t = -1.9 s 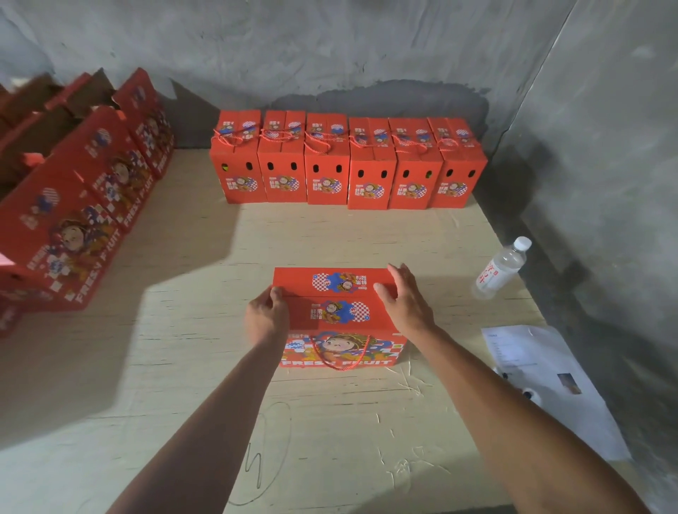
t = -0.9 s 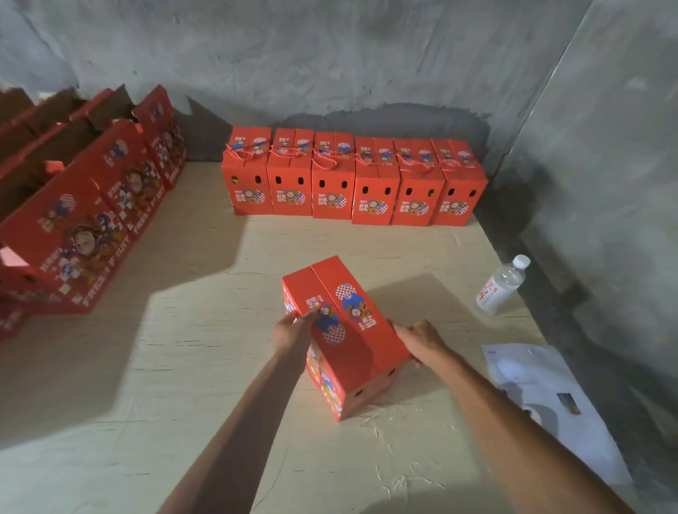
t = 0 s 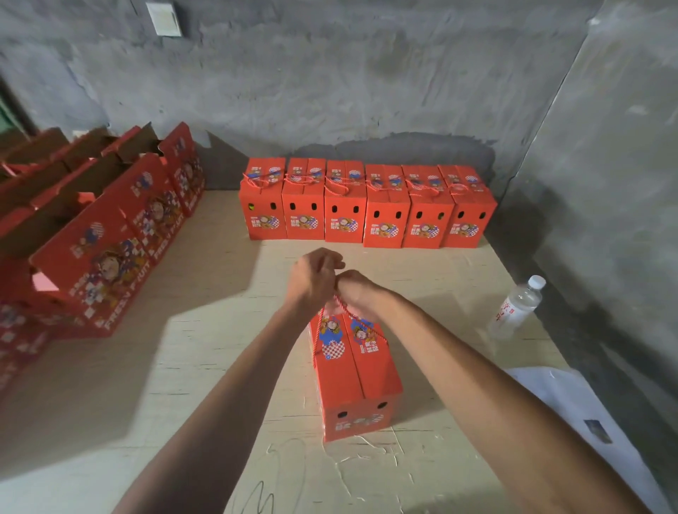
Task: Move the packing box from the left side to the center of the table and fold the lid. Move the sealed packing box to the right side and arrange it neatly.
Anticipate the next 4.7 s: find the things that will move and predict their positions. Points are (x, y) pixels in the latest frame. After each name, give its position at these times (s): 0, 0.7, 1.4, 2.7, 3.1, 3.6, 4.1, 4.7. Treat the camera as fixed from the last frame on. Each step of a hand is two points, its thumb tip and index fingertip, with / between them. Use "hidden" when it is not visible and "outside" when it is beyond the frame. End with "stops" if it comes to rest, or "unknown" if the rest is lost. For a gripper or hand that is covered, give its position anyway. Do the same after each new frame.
red cardboard fruit box: (354, 366) (381, 284) (480, 240) (486, 255) stops
red cardboard fruit box: (85, 265) (85, 265) (85, 265) (85, 265) (85, 265) (85, 265) (85, 265) (38, 260)
left hand: (326, 264)/(343, 263) (368, 243)/(375, 250) (466, 239)/(462, 229) (400, 229)/(398, 224) (265, 266)/(275, 262) (70, 291)/(86, 283) (14, 254)/(23, 249) (19, 232)/(31, 231)
right hand: (327, 291)/(319, 298) (387, 191)/(398, 189) (495, 153)/(496, 162) (401, 209)/(416, 211) (277, 243)/(299, 234) (90, 270)/(136, 258) (23, 234)/(62, 243) (49, 227)/(77, 232)

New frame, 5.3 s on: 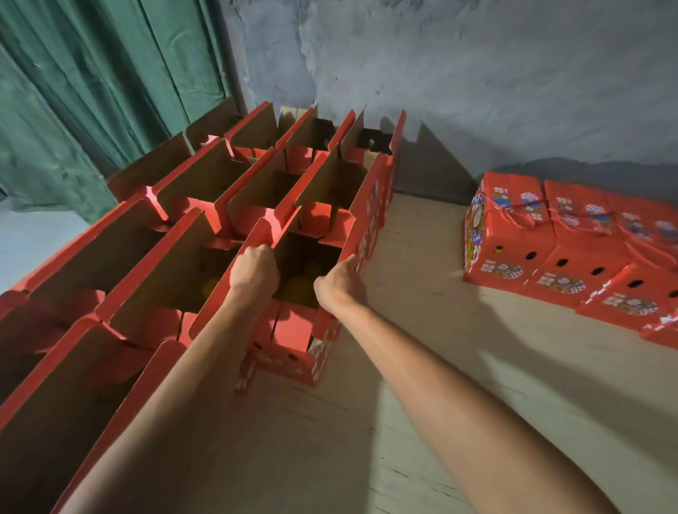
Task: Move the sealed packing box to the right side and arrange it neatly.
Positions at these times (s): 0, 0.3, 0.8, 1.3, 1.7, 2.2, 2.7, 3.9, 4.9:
red cardboard fruit box: (300, 305) (311, 302) (436, 355) outside outside outside outside outside outside
left hand: (264, 266)/(263, 260) (281, 268)/(279, 261) (430, 336)/(419, 323) outside outside outside outside outside outside
right hand: (326, 281)/(358, 258) (363, 294)/(379, 279) (549, 357)/(554, 329) outside outside outside outside outside outside

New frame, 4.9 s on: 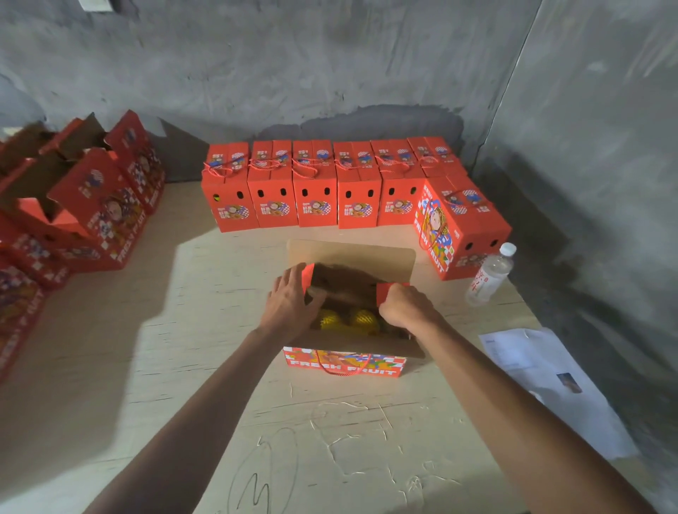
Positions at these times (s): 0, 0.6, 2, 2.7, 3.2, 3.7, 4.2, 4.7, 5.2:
red cardboard fruit box: (349, 316) (346, 317) (345, 327) (343, 325) (349, 322) (346, 327) stops
left hand: (321, 290)/(307, 267) (281, 306)/(272, 294) (311, 295)/(288, 278) (321, 303)/(304, 271) (322, 306)/(311, 276) (321, 308)/(308, 280) (265, 315)/(240, 304) (309, 333)/(304, 310) (265, 328)/(292, 319)
right hand: (384, 306)/(390, 308) (409, 316)/(411, 303) (371, 292)/(397, 279) (369, 311)/(380, 280) (391, 296)/(406, 284) (388, 305)/(375, 289) (385, 305)/(373, 289) (388, 305)/(374, 290) (396, 318)/(389, 316)

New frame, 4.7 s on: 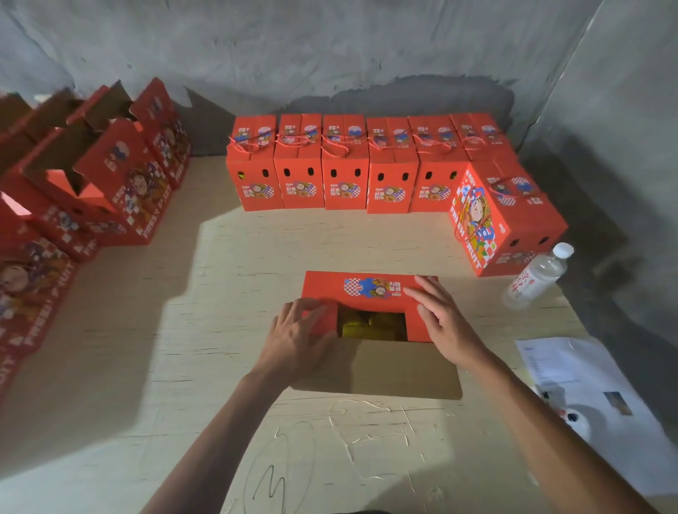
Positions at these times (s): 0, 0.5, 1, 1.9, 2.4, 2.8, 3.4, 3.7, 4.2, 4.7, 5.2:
red cardboard fruit box: (371, 329) (372, 328) (370, 328) (371, 321) (370, 323) (372, 322) (374, 323) (368, 324) (370, 321) (358, 332) (315, 348)
left hand: (334, 333)/(329, 306) (287, 324)/(316, 316) (326, 351)/(313, 313) (352, 302)/(349, 292) (352, 303)/(349, 298) (353, 300)/(348, 302) (358, 298)/(345, 283) (360, 296)/(301, 281) (342, 294)/(313, 290) (336, 294)/(272, 301) (308, 290)/(285, 302)
right hand: (421, 307)/(407, 289) (430, 322)/(422, 319) (444, 351)/(428, 331) (402, 300)/(410, 294) (410, 298)/(413, 301) (409, 294)/(418, 306) (406, 301)/(417, 283) (404, 299)/(423, 274) (400, 297)/(421, 274) (384, 303)/(425, 303) (324, 330)/(354, 357)

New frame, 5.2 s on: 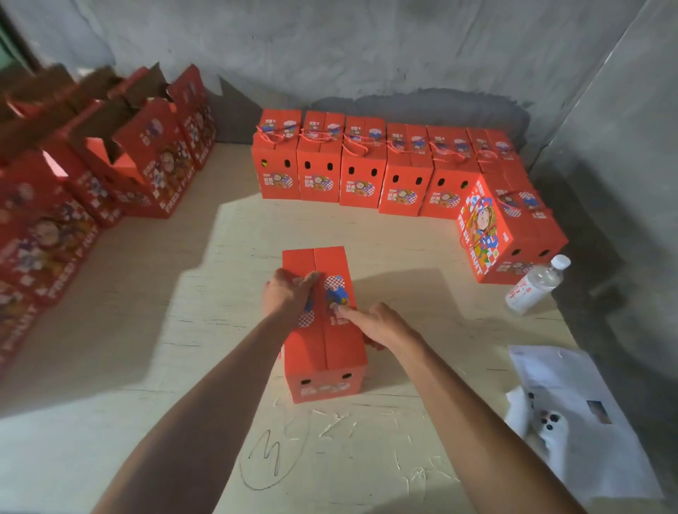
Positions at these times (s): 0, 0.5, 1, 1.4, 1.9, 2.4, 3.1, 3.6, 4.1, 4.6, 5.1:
red cardboard fruit box: (322, 323) (324, 323) (324, 328) (326, 325) (327, 328) (325, 313) (405, 249) (452, 241) (457, 244) (456, 234) (456, 234)
left hand: (321, 270)/(298, 280) (310, 291)/(300, 322) (302, 239)/(296, 278) (289, 241)/(287, 262) (300, 247)/(300, 262) (305, 223)/(320, 220) (419, 147)/(424, 154) (469, 159)/(468, 175) (473, 169)/(474, 174) (454, 187)/(459, 183) (355, 245)/(352, 236)
right hand: (334, 306)/(357, 335) (332, 306)/(349, 305) (292, 275)/(284, 279) (297, 269)/(301, 272) (302, 270)/(289, 278) (310, 220)/(312, 233) (417, 133)/(414, 143) (474, 140)/(467, 149) (475, 144)/(468, 155) (453, 159)/(456, 174) (365, 224)/(376, 220)

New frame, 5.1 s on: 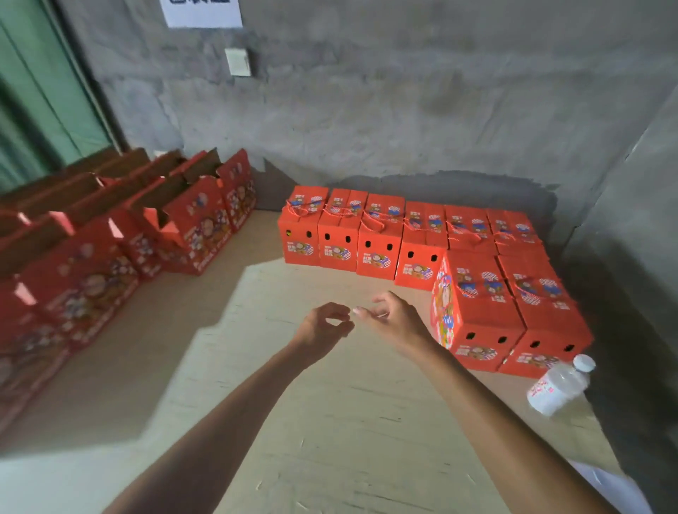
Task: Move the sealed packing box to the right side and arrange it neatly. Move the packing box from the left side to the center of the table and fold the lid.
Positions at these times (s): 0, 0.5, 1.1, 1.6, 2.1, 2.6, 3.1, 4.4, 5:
red cardboard fruit box: (185, 225) (185, 225) (185, 225) (185, 225) (185, 225) (189, 222) (183, 238) (191, 338) (234, 361)
left hand: (349, 326)/(347, 316) (171, 323)/(177, 316) (106, 276)/(114, 274) (104, 245)/(111, 245) (134, 218)/(142, 213) (171, 219)/(174, 213) (173, 230)/(170, 235) (184, 333)/(189, 330) (261, 349)/(266, 345)
right hand: (355, 308)/(371, 302) (185, 315)/(211, 310) (110, 267)/(138, 271) (103, 238)/(124, 246) (136, 216)/(145, 218) (175, 231)/(184, 228) (176, 245)/(182, 242) (194, 350)/(202, 351) (264, 362)/(269, 361)

